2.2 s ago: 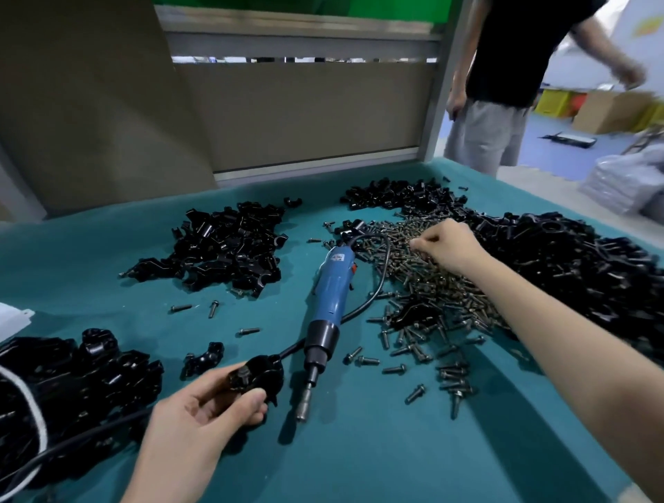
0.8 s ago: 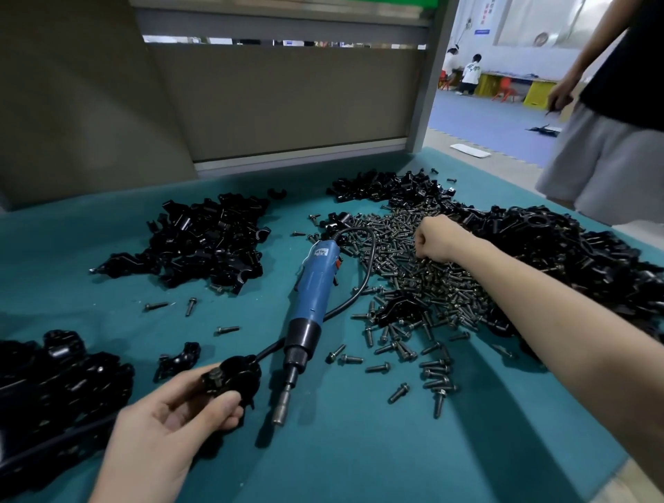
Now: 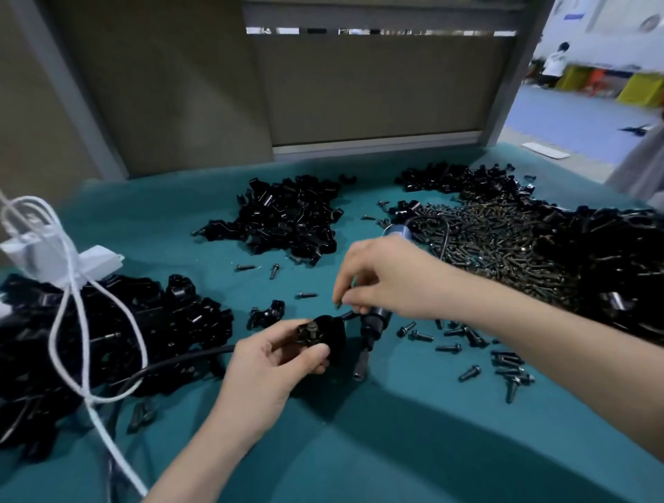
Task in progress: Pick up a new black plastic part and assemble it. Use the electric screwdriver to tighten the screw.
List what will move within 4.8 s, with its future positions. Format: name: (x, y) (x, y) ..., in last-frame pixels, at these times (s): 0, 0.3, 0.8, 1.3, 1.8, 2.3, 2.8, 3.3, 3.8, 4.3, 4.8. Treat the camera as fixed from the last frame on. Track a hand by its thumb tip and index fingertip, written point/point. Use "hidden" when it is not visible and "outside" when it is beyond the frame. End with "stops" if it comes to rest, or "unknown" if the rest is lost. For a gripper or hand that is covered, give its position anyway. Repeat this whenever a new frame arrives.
blue electric screwdriver: (378, 315) (378, 315) (378, 315) (378, 315) (378, 315) (378, 315) (383, 282) (398, 235) (403, 203) (380, 214) (377, 214)
black plastic clamp assembly: (324, 334) (323, 332) (325, 333) (329, 333) (305, 317) (264, 336) (264, 338) (263, 338) (274, 342) (280, 346) (281, 345)
small metal screw: (344, 308) hidden hidden hidden hidden hidden (305, 328) (301, 327) (283, 324) (290, 325) (289, 330)
left hand: (324, 352)/(326, 329) (322, 349)/(325, 328) (326, 351)/(329, 328) (328, 352)/(330, 330) (309, 322)/(306, 297) (300, 325)/(290, 321) (299, 329)/(301, 334) (297, 328)/(298, 335) (302, 335)/(298, 345) (312, 343)/(305, 346) (311, 342)/(303, 353)
right hand: (340, 294)/(333, 302) (331, 300)/(315, 301) (329, 310)/(340, 311) (329, 312)/(351, 310) (308, 291)/(310, 323) (286, 315)/(298, 330) (370, 242)/(402, 257) (382, 205)/(377, 217) (426, 140)/(398, 153) (384, 156)/(381, 161) (380, 158)/(376, 159)

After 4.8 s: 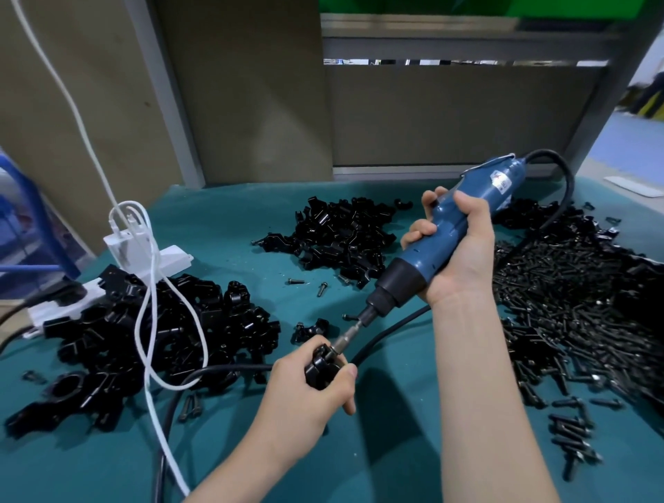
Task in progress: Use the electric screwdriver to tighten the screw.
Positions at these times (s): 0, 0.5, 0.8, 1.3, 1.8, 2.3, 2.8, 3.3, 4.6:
blue electric screwdriver: (433, 249) (429, 250) (426, 250) (423, 253) (419, 258) (420, 259) (435, 253) (454, 250) (439, 246)
black plastic clamp assembly: (323, 367) (321, 369) (320, 367) (320, 368) (321, 370) (324, 372) (335, 390) (329, 383) (323, 381)
left hand: (352, 369)/(343, 379) (350, 371)/(344, 377) (351, 370)/(340, 379) (351, 370)/(339, 380) (352, 372)/(342, 368) (356, 374)/(340, 374) (353, 370)/(353, 377) (340, 356)/(338, 373) (334, 349)/(342, 358)
right hand: (443, 194)/(438, 195) (440, 194)/(436, 197) (435, 196)/(433, 200) (429, 200)/(427, 204) (429, 204)/(425, 206) (427, 205)/(425, 208) (457, 203)/(444, 197) (476, 197)/(458, 194) (455, 190)/(441, 187)

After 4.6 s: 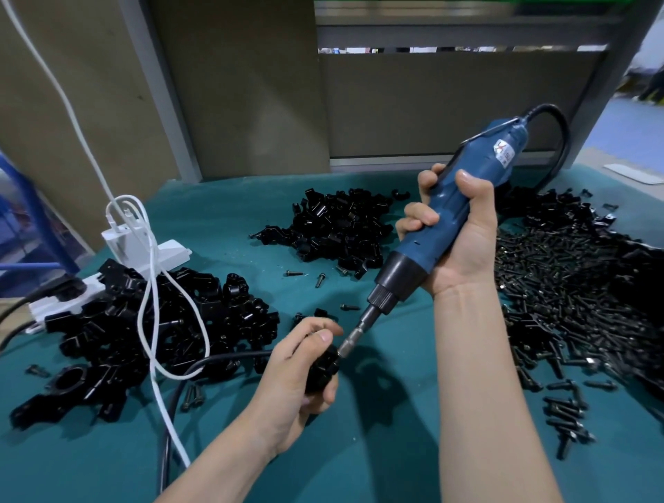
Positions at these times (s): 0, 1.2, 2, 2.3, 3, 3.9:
blue electric screwdriver: (434, 233) (471, 256) (480, 251) (453, 240) (421, 240) (415, 234)
black plastic clamp assembly: (322, 368) hidden (327, 379) (313, 354) (309, 358) (300, 345)
right hand: (449, 177)/(436, 175) (509, 196)/(484, 174) (520, 197)/(495, 178) (486, 193)/(463, 179) (425, 180)/(425, 192) (409, 177)/(413, 186)

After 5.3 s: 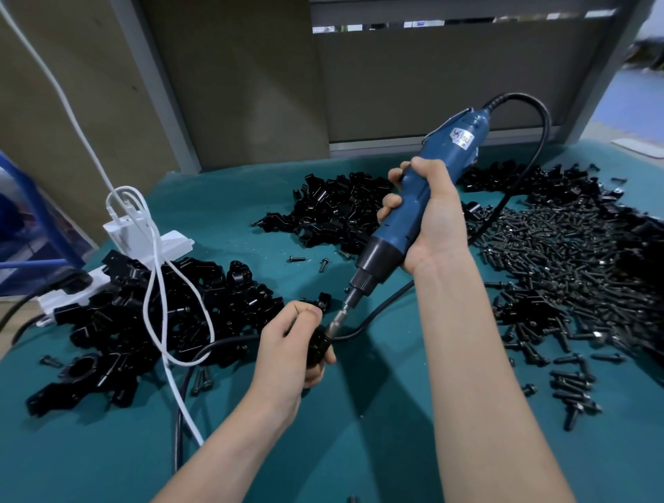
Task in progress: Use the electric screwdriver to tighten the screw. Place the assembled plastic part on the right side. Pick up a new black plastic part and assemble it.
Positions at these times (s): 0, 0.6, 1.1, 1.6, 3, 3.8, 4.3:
blue electric screwdriver: (405, 222) (400, 218) (425, 222) (454, 288) (445, 320) stops
black plastic clamp assembly: (316, 345) (311, 345) (324, 357) (264, 259) (261, 269) stops
black plastic clamp cap: hidden hidden hidden hidden hidden (475, 203) (407, 249)
left hand: (313, 312)/(317, 331) (314, 311)/(313, 330) (348, 329)/(353, 351) (287, 263)/(277, 234) (416, 258)/(422, 258) (413, 265)/(398, 243) (416, 273)/(395, 254)
right hand: (401, 163)/(404, 173) (402, 155)/(400, 160) (462, 164)/(429, 149) (455, 228)/(438, 251) (488, 244)/(502, 225) (469, 208)/(472, 195) (397, 260)/(397, 239)

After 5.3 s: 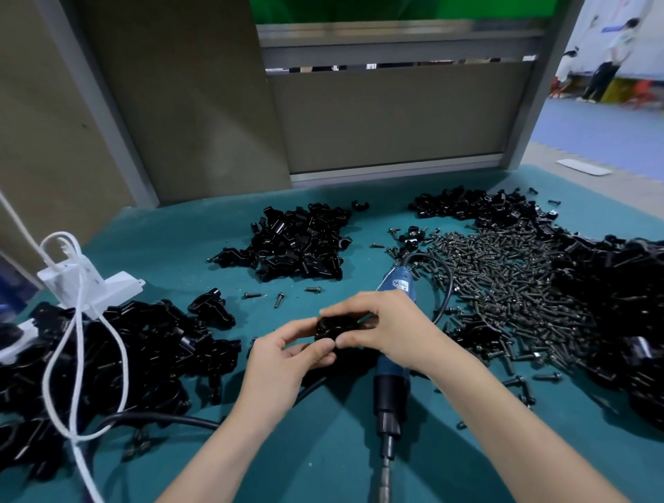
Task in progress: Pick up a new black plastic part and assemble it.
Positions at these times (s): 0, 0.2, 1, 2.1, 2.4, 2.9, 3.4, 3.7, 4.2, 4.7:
small metal screw: hidden hidden hidden hidden hidden hidden (490, 296) (421, 294) (338, 326) hidden
left hand: (328, 343)/(324, 320) (327, 343)/(324, 321) (332, 348)/(331, 321) (333, 344)/(332, 325) (332, 345)/(333, 325) (333, 345)/(334, 326) (334, 345)/(332, 325) (334, 346)/(334, 326) (337, 348)/(336, 327) (331, 350)/(336, 343)
right hand: (334, 339)/(319, 307) (341, 340)/(322, 306) (347, 345)/(334, 321) (505, 277)/(491, 278) (500, 301)/(494, 298) (501, 302)/(487, 298) (496, 304)/(497, 298) (422, 287)/(420, 285) (341, 324)/(337, 318) (305, 331)/(306, 326)

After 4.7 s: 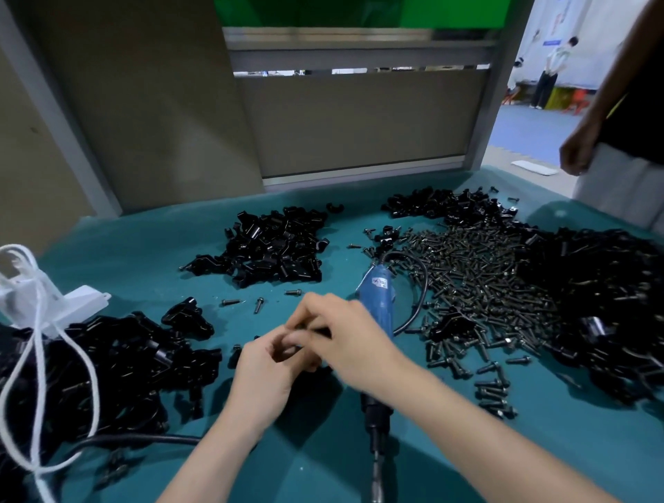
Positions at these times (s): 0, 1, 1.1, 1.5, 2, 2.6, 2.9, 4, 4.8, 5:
small metal screw: hidden hidden hidden hidden hidden hidden hidden (391, 256) (316, 324) (316, 321)
left hand: (316, 351)/(321, 343) (313, 350)/(318, 343) (309, 351)/(315, 351) (315, 348)/(324, 339) (317, 346)/(317, 332) (318, 346)/(318, 332) (320, 347)/(319, 330) (322, 347)/(323, 330) stops
right hand: (290, 333)/(291, 328) (292, 323)/(292, 318) (287, 329)/(286, 323) (298, 324)/(293, 321) (524, 289)/(507, 276) (514, 280)/(509, 282) (512, 273)/(500, 275) (397, 254)/(394, 255) (310, 322)/(324, 314) (310, 313)/(327, 316)

